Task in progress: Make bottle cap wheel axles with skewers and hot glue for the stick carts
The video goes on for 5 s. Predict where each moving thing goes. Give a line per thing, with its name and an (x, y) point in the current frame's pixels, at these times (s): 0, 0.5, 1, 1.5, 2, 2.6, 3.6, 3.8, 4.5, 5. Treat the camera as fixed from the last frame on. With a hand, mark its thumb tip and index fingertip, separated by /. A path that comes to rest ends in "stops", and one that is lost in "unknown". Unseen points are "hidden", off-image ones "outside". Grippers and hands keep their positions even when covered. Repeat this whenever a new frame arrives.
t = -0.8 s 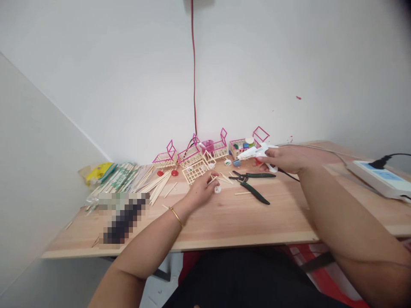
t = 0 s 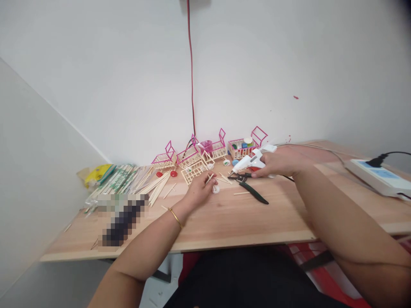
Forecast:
white hot glue gun: (248, 163) (237, 166) (230, 172) stops
right hand: (251, 175)/(262, 169) (241, 176)/(241, 172) (236, 182)/(235, 179) (236, 184)/(236, 182) stops

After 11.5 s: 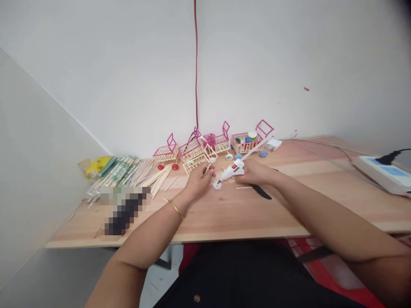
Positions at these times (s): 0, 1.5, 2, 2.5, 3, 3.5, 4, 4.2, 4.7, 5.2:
short wooden skewers: (207, 169) (208, 168) (208, 169) (208, 169) (209, 171) (210, 172) (211, 172) (212, 172) (214, 173) (214, 174)
white hot glue gun: (233, 169) (233, 170) (233, 170) (233, 170) (232, 170) (233, 170) (234, 168) (235, 166) (236, 165) (240, 162)
left hand: (213, 170)/(214, 172) (213, 170)/(215, 172) (214, 170)/(215, 171) (214, 171)/(215, 171) (215, 172)/(216, 172) (215, 173)/(217, 173) (216, 173)/(218, 173) (217, 172)/(219, 170) (218, 175)/(221, 172) (220, 175)/(221, 177)

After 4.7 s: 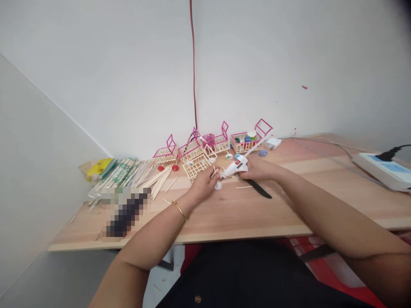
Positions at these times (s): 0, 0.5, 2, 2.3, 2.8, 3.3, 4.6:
left hand: (218, 175)/(221, 172) (219, 175)/(221, 177) (221, 177)/(223, 178) stops
right hand: (243, 174)/(241, 173) (242, 173)/(246, 171) (238, 170)/(249, 173) stops

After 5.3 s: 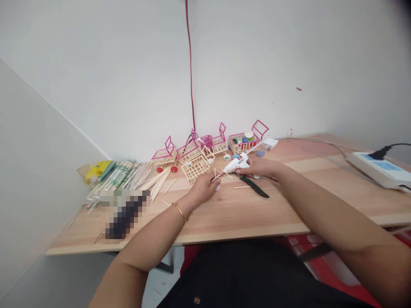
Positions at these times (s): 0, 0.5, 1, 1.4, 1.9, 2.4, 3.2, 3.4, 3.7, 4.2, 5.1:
short wooden skewers: (216, 177) (216, 178) (216, 178) (216, 178) (213, 177) (212, 176) (225, 166) (226, 167) (228, 168) (208, 172) (208, 173)
white hot glue gun: (238, 162) (237, 162) (237, 162) (237, 162) (236, 162) (237, 163) (240, 157) (241, 157) (240, 157) (232, 166) (230, 171)
left hand: (220, 179)/(221, 183) (221, 180)/(219, 185) (221, 180)/(219, 186) (220, 180)/(221, 183) (222, 182)/(219, 169) (219, 179)/(219, 179) (236, 181)/(241, 182) (234, 181)/(241, 182) (227, 175)/(229, 179) (212, 170)/(206, 172) (211, 171)/(208, 171)
right hand: (236, 173)/(246, 175) (236, 173)/(247, 175) (235, 173)/(247, 175) (236, 172)/(248, 175) (236, 173)/(246, 175) (236, 173)/(248, 176) (238, 165)/(244, 168) (238, 166)/(242, 168) (238, 166)/(246, 168) (234, 178)/(235, 173) (237, 179)/(236, 177)

